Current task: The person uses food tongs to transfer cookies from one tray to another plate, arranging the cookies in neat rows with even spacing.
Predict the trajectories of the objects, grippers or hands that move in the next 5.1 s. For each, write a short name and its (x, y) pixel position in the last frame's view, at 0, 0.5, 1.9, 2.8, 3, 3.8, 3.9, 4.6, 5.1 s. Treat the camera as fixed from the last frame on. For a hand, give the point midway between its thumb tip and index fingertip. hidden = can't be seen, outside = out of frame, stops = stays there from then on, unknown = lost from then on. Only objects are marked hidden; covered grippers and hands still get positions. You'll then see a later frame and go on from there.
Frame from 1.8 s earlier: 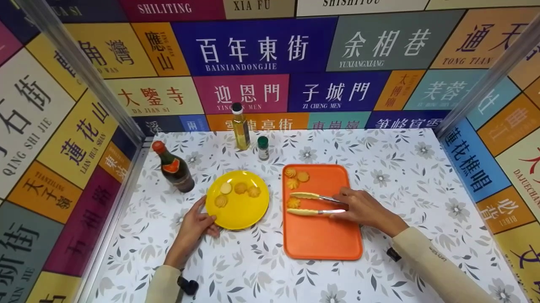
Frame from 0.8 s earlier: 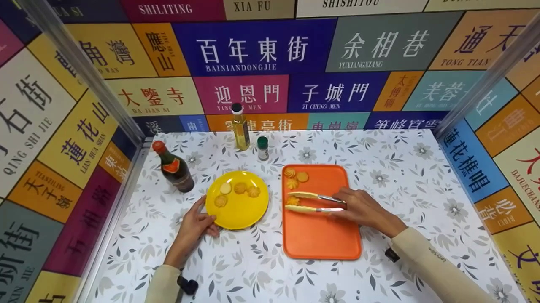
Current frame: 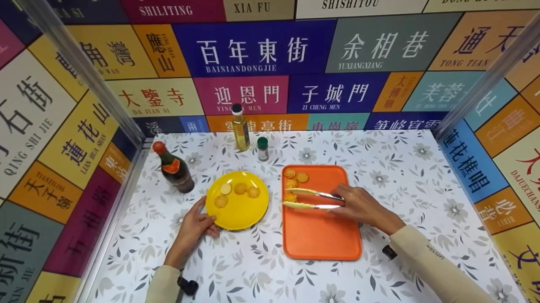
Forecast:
metal tongs with yellow tips: (316, 200) (314, 196) (291, 192) (281, 193) (280, 193) (274, 196) (273, 196) (267, 200) (265, 200)
golden swirl cookie: (290, 198) (287, 194) (265, 192) (255, 194) (254, 194) (247, 197) (246, 198) (241, 202) (240, 202)
right hand: (334, 201) (331, 197) (310, 192) (298, 192) (297, 193) (290, 195) (289, 195) (282, 198) (279, 197)

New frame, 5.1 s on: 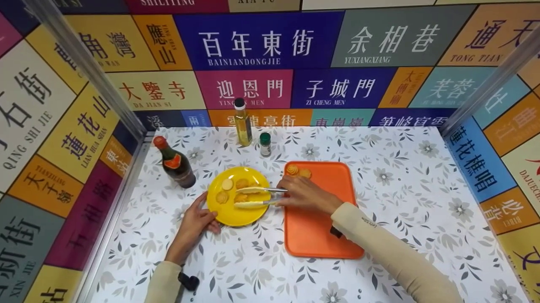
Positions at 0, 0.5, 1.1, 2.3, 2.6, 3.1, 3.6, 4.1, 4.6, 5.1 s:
metal tongs with yellow tips: (267, 197) (266, 195) (262, 194) (269, 191) (276, 190) (286, 189) (295, 187) (304, 185) (312, 184) (319, 184)
right hand: (281, 194) (279, 193) (276, 192) (285, 188) (291, 188) (302, 187) (311, 187) (319, 185) (327, 184) (334, 184)

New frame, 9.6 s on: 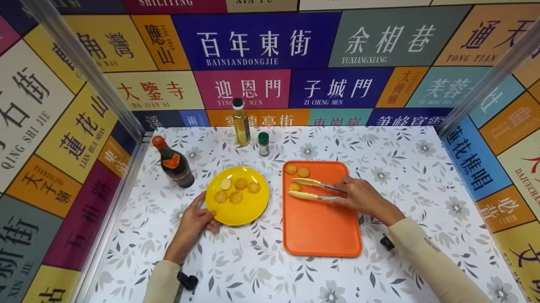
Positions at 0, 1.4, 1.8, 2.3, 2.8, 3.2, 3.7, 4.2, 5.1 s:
metal tongs with yellow tips: (322, 191) (318, 192) (317, 191) (318, 191) (318, 191) (317, 191) (312, 191) (303, 191) (292, 193)
golden swirl cookie: (294, 187) (293, 188) (293, 188) (295, 187) (294, 187) (292, 187) (287, 188) (279, 189) (267, 193)
right hand: (337, 192) (332, 194) (331, 194) (334, 194) (333, 193) (331, 193) (327, 192) (319, 192) (307, 194)

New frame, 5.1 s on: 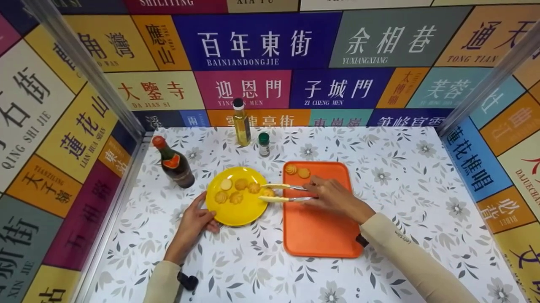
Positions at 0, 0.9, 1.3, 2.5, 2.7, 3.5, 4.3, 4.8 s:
metal tongs with yellow tips: (292, 194) (286, 195) (285, 196) (278, 197) (279, 197) (301, 189) (317, 184) (321, 182)
golden swirl cookie: (267, 194) (258, 198) (257, 199) (250, 200) stops
right hand: (307, 194) (305, 196) (303, 196) (297, 198) (298, 198) (317, 191) (334, 186) (337, 183)

